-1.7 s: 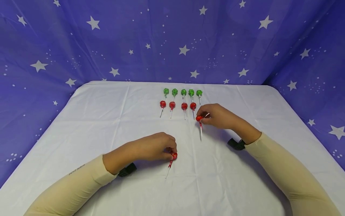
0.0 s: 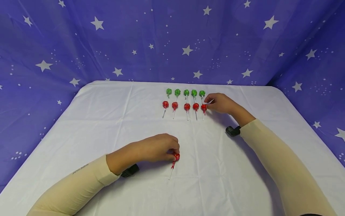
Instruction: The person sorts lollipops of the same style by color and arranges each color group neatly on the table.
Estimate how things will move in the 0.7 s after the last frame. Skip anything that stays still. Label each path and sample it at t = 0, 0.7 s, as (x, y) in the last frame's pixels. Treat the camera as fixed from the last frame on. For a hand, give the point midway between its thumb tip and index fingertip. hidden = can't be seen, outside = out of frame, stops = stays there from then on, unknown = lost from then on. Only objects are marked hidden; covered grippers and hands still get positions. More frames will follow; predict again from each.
red lollipop: (176, 159) (189, 139)
left hand: (174, 160) (190, 139)

